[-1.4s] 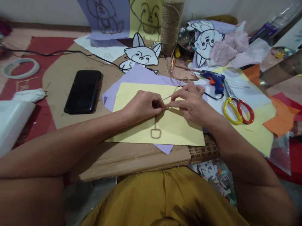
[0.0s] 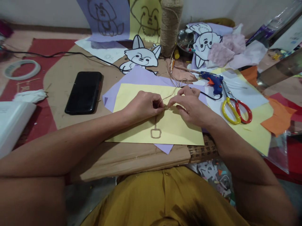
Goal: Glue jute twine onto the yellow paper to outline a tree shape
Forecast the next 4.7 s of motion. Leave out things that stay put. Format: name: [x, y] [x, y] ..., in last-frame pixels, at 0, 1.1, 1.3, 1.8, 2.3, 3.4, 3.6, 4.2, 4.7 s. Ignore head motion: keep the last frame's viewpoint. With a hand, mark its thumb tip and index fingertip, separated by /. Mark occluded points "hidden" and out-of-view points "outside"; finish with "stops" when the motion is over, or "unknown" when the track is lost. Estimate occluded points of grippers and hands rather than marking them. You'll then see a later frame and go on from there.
scissors with red and yellow handles: [232, 101] [232, 101] [232, 101] [231, 102] [254, 119] [203, 129] [201, 129] [241, 105] [238, 105]
jute twine strand: [165, 100] [170, 97] [171, 97] [170, 98] [169, 97] [169, 95] stops
left hand: [161, 110]/[162, 110] [160, 109]/[162, 109] [161, 110]/[162, 110] [161, 109]/[162, 111] [164, 109]/[163, 109] [163, 106]/[162, 107] [163, 107]/[162, 107] [165, 105]/[162, 105] [166, 105]/[162, 104]
right hand: [181, 107]/[169, 108] [180, 93]/[183, 96] [186, 85]/[194, 93] [229, 109]/[231, 108] [247, 133]/[249, 115] [212, 132]/[204, 117] [210, 130]/[203, 116] [236, 111]/[243, 101] [210, 85]/[216, 81]

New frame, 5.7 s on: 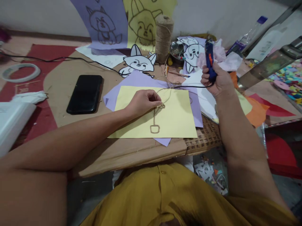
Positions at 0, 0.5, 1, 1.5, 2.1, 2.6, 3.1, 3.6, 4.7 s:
blue hot glue gun: [209, 60] [207, 70] [190, 97] [187, 98] [187, 99] stops
right hand: [209, 62]/[207, 67] [200, 87]/[206, 71] [192, 105]/[189, 102] [189, 107]/[189, 106] [188, 107]/[188, 106] [188, 108]/[186, 105] [189, 107]/[186, 104] [188, 108]/[184, 104] [188, 108]/[182, 104]

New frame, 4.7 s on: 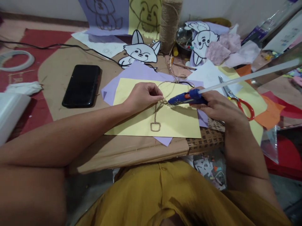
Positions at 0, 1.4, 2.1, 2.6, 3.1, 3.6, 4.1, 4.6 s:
blue hot glue gun: [191, 97] [202, 79] [216, 73] [210, 78] stops
jute twine strand: [165, 87] [166, 88] [170, 89] [168, 89] [167, 98] [167, 98] [166, 96] [167, 94]
right hand: [192, 106]/[186, 101] [200, 92]/[199, 84] [216, 70]/[216, 74] [178, 97]/[174, 99] [172, 105]/[167, 106] [173, 103]/[166, 104] [175, 101]/[167, 100] [177, 104]/[168, 97]

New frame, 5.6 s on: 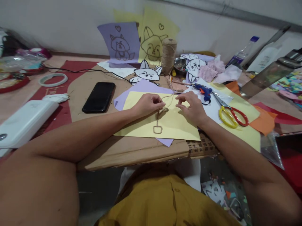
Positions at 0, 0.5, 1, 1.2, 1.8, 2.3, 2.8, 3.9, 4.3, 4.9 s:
left hand: [166, 105]/[161, 108] [163, 92]/[162, 104] [155, 83]/[154, 84] [169, 90]/[165, 97] [161, 93]/[159, 98] [161, 100]/[156, 104] [160, 104]/[158, 103] stops
right hand: [177, 104]/[176, 101] [168, 97]/[168, 97] [178, 94]/[175, 94] [180, 98]/[172, 91] [174, 101]/[170, 101] [168, 112]/[167, 115] [169, 109]/[167, 110] [171, 108]/[166, 105] stops

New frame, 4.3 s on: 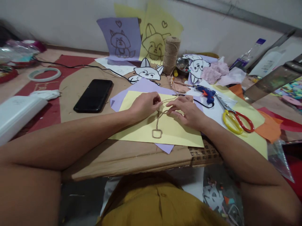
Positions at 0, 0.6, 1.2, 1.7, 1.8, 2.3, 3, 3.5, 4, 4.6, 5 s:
left hand: [160, 104]/[159, 104] [160, 104]/[159, 104] [160, 104]/[159, 104] [160, 104]/[160, 105] [160, 104]/[159, 105] [160, 104]/[159, 105] [160, 104]/[159, 104] [160, 104]/[159, 104] [159, 98]/[158, 98] [160, 107]/[156, 109] [160, 102]/[158, 104]

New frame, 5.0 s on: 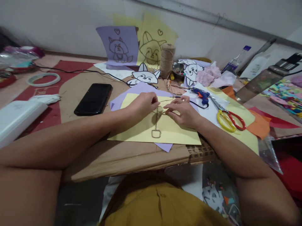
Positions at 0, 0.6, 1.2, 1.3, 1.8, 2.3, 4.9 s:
scissors with red and yellow handles: [223, 111] [223, 111] [222, 111] [222, 112] [238, 124] [202, 128] hidden
jute twine strand: [162, 102] [163, 104] [168, 108] [169, 108] [169, 106] [169, 105] [166, 102]
left hand: [158, 104]/[156, 106] [164, 111]/[162, 102] [161, 115]/[164, 109] [161, 114]/[164, 110] [163, 114]/[165, 107] [164, 114]/[165, 105] [162, 102]/[159, 94]
right hand: [168, 112]/[163, 108] [169, 112]/[162, 107] [223, 116]/[227, 112] [226, 119]/[229, 115] [241, 134]/[238, 124] [211, 137]/[202, 122] unknown

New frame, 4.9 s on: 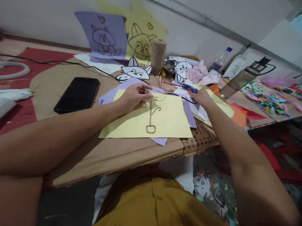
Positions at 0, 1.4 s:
jute twine strand: [159, 98] [152, 94]
left hand: [155, 98]/[152, 90] [147, 92]/[145, 85]

